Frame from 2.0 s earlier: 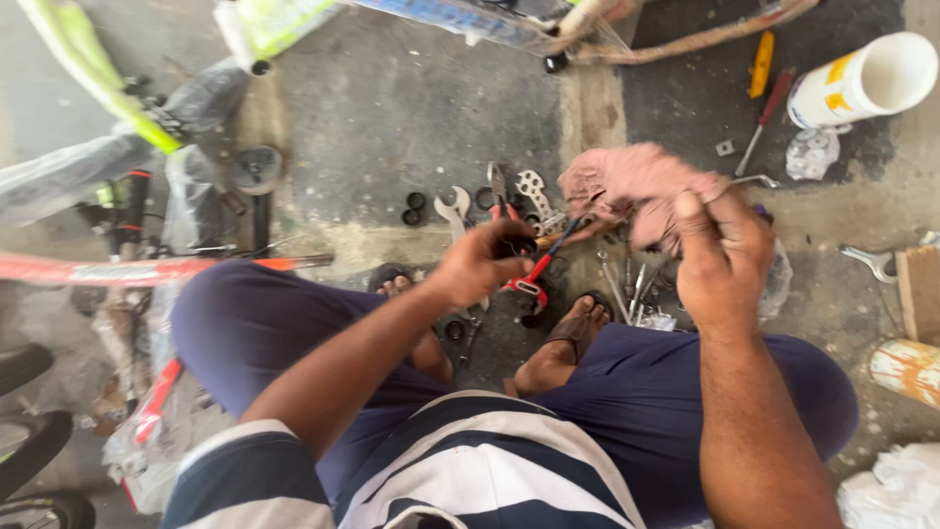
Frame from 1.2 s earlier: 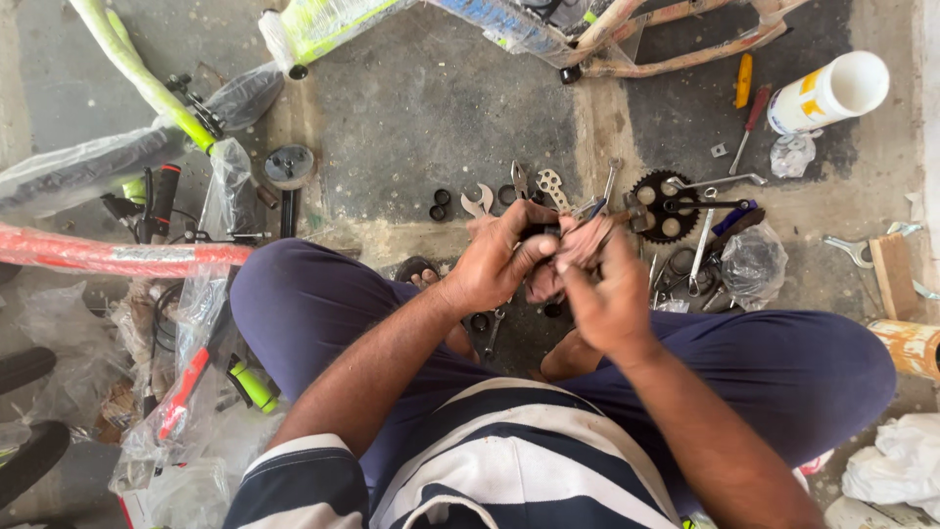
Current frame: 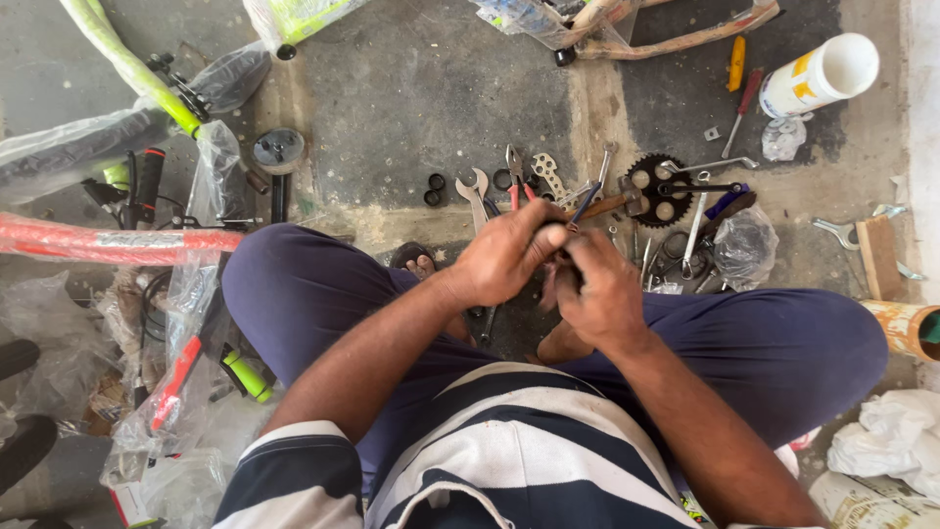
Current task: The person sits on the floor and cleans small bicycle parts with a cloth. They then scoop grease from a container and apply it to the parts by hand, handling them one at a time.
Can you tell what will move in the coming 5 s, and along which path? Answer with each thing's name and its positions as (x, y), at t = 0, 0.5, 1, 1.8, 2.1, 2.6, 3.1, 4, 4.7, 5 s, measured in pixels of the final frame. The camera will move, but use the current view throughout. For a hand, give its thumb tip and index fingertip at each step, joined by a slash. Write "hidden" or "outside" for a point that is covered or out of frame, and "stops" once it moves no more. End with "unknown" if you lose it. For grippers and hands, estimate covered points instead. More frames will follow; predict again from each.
pink cloth rag: (555, 279) (545, 270) (573, 286) (557, 203) (585, 285) (558, 232) (593, 252) (745, 158) (739, 183) (709, 167)
black bearing cup ring: (558, 235) (544, 238) (560, 221) (566, 227) (571, 241) (544, 213) (557, 174) (447, 157) stops
black bearing cup ring: (541, 300) (541, 300) (541, 300) (541, 300) (541, 300) (541, 300) (541, 300) (541, 300) (537, 272) (534, 252)
left hand: (559, 234)/(559, 221) (544, 207)/(565, 223) (572, 238)/(581, 198) (572, 242)/(584, 207) (573, 257)/(595, 215) (542, 201)/(567, 210) (571, 189)/(572, 141) (517, 163)/(522, 146) (563, 295)/(561, 290) (561, 291)/(558, 290)
right hand: (560, 260)/(557, 229) (580, 260)/(564, 238) (607, 241)/(589, 223) (579, 253)/(583, 241) (622, 250)/(599, 237) (571, 246)/(556, 231) (650, 198)/(627, 188) (828, 178)/(824, 165) (815, 185)/(814, 170) (767, 162)/(768, 144)

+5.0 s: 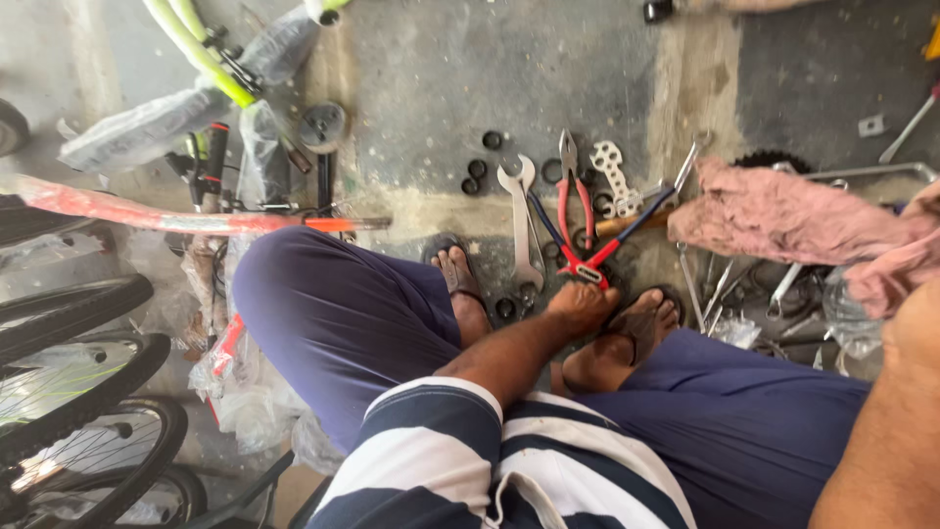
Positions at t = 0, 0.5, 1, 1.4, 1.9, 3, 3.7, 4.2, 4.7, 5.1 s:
pink cloth rag: (793, 220) (642, 285) (493, 303) (484, 377) (548, 323) (525, 283) (553, 281) (554, 284) (544, 286) (550, 279)
black bearing cup ring: (563, 275) (526, 265) (475, 280) (463, 307) (491, 277) (511, 308) (490, 307) (508, 324) (500, 307) (500, 307)
left hand: (600, 304)/(597, 301) (513, 268)/(549, 251) (471, 266)/(503, 266) (453, 322)/(486, 272) (470, 262)/(521, 259) (503, 295)/(545, 290) (510, 348)/(511, 269) (525, 353)/(531, 291) (521, 341)/(520, 265) (518, 344)/(513, 251)
right hand: (883, 230)/(891, 206) (635, 308)/(626, 298) (502, 310)/(488, 284) (561, 347)/(524, 299) (564, 341)/(596, 326) (513, 332)/(504, 317) (544, 334)/(546, 322) (555, 298)/(562, 291) (517, 325)/(536, 312) (534, 306)/(549, 302)

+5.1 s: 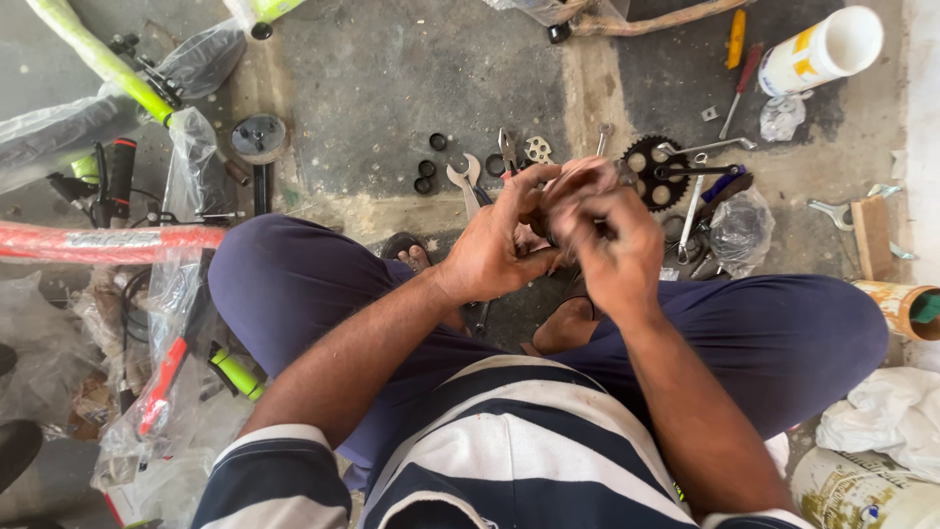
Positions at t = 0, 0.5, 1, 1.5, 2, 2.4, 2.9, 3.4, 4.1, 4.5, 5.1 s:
pink cloth rag: (577, 191) (586, 213) (560, 212) (572, 190) (565, 207) (590, 202) (573, 235) (537, 242) (730, 144) (795, 129) (724, 149)
black bearing cup ring: (540, 220) (540, 217) (537, 210) (530, 198) (536, 216) (531, 206) (538, 211) (524, 214) (422, 133) (395, 147) (388, 154)
red and blue slip-joint pliers: (545, 263) (545, 263) (545, 263) (545, 263) (545, 263) (545, 263) (545, 263) (545, 263) (545, 263) (545, 263) (579, 184)
left hand: (555, 255)/(549, 167) (525, 199)/(542, 197) (538, 208)/(545, 199) (502, 172)/(561, 190) (515, 192)/(559, 193) (510, 185)/(546, 198) (547, 225)/(552, 194) (518, 192)/(549, 201) (444, 136)/(430, 134) (411, 150)/(397, 139) (532, 251)/(543, 237)
right hand: (567, 217)/(577, 213) (584, 251)/(600, 229) (554, 234)/(565, 229) (568, 214)/(577, 201) (576, 193)/(569, 176) (634, 177)/(634, 165) (583, 222)/(576, 207) (532, 241)/(536, 225) (834, 110)/(841, 94) (860, 134)/(850, 116) (816, 139)/(808, 123)

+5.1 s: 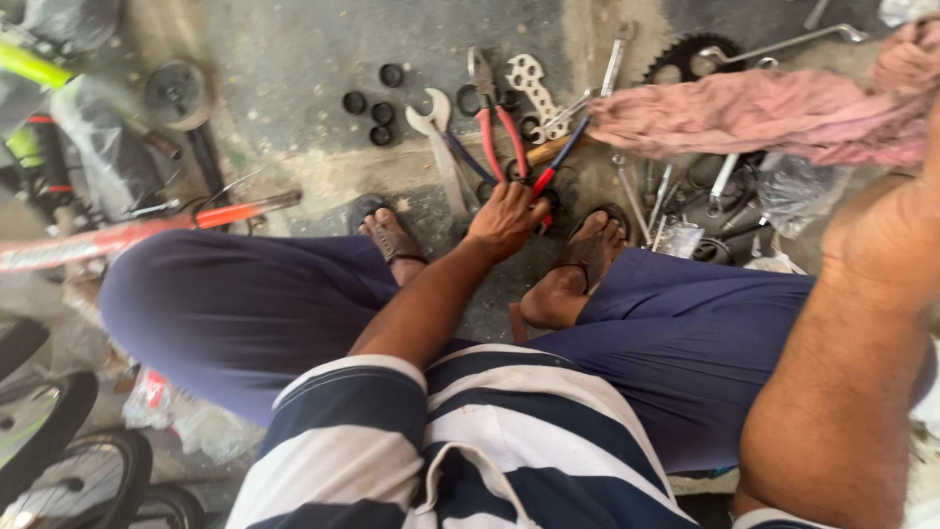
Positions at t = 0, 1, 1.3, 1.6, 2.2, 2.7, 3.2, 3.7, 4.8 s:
pink cloth rag: (764, 115) (661, 113) (583, 121) (542, 130) (531, 129) (538, 194) (766, 69) (805, 38) (581, 203)
thin black ring: hidden hidden (536, 137) (528, 219) (515, 253) (522, 233) (412, 127) (422, 83) (433, 96)
red and blue slip-joint pliers: (538, 194) (542, 219) (542, 219) (542, 219) (542, 219) (542, 219) (542, 219) (542, 219) hidden
left hand: (529, 218)/(542, 201) (507, 142)/(503, 133) (532, 144)/(529, 139) (528, 229)/(526, 214) (519, 267)/(520, 241) (513, 254)/(514, 228) (441, 128)/(421, 99) (427, 101)/(425, 63) (568, 204)/(558, 160)
right hand: (927, 102)/(920, 66) (694, 91)/(699, 78) (588, 163)/(585, 139) (548, 211)/(534, 182) (547, 246)/(541, 241) (558, 216)/(561, 198) outside (901, 26)/(922, 2) outside

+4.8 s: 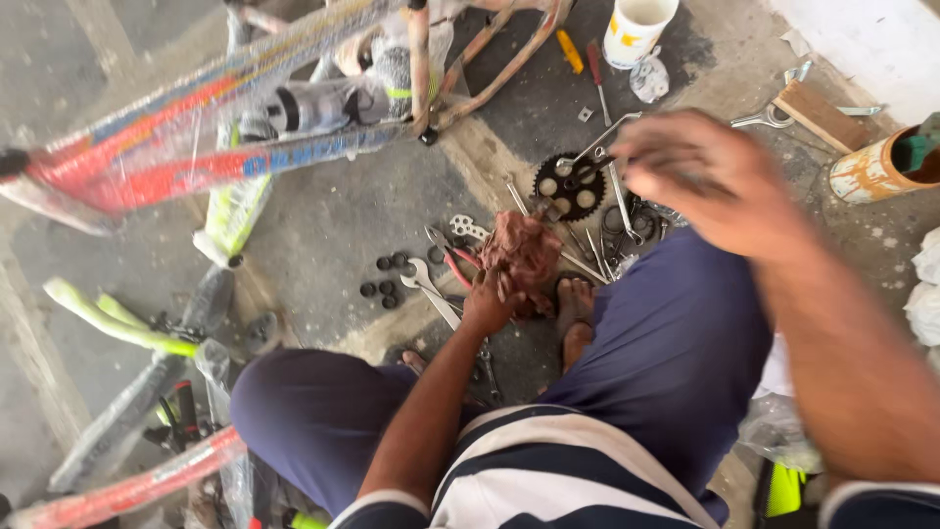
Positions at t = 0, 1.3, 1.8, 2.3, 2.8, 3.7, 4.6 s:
white and green grease container: hidden hidden hidden outside (458, 215) (378, 334) (376, 329)
left hand: (519, 288)/(499, 262) (541, 184)/(538, 155) (546, 180)/(546, 153) (585, 105)/(554, 110) (379, 221)/(428, 178) (292, 347)/(345, 282) (305, 324)/(348, 270)

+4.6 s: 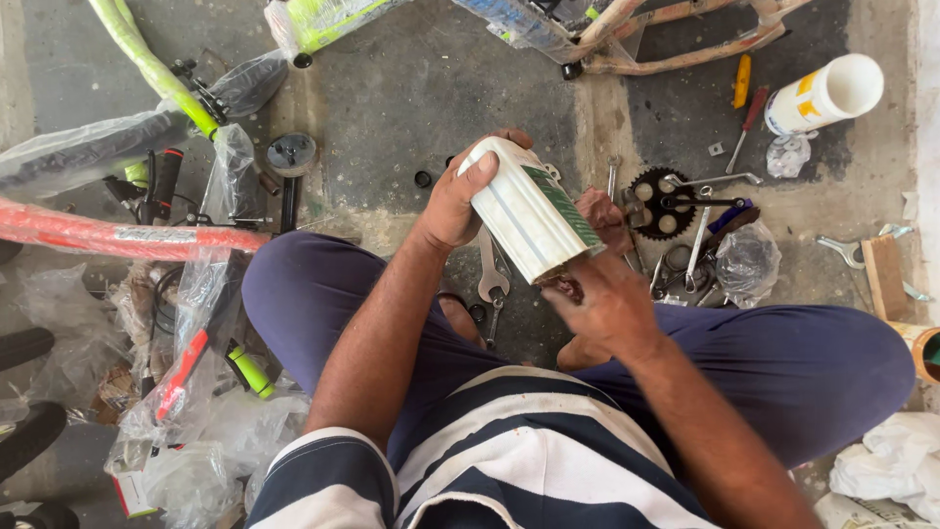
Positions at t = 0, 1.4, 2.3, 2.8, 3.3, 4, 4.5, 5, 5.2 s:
white and green grease container: (529, 209) (520, 184) (534, 206) (549, 220) (566, 216) (581, 208) (587, 228) (553, 187) (548, 189)
left hand: (487, 157)/(525, 138) (448, 125)/(504, 142) (477, 132)/(529, 155) (507, 148)/(535, 170) (522, 152)/(547, 175) (535, 157)/(546, 139) (558, 182)/(562, 151) (484, 136)/(520, 146) (474, 145)/(512, 153)
right hand: (544, 294)/(561, 254) (575, 346)/(579, 274) (577, 293)/(572, 225) (592, 279)/(597, 268) (613, 271)/(611, 241) (568, 301)/(576, 228) (570, 326)/(571, 247) (612, 335)/(609, 205) (614, 336)/(630, 211)

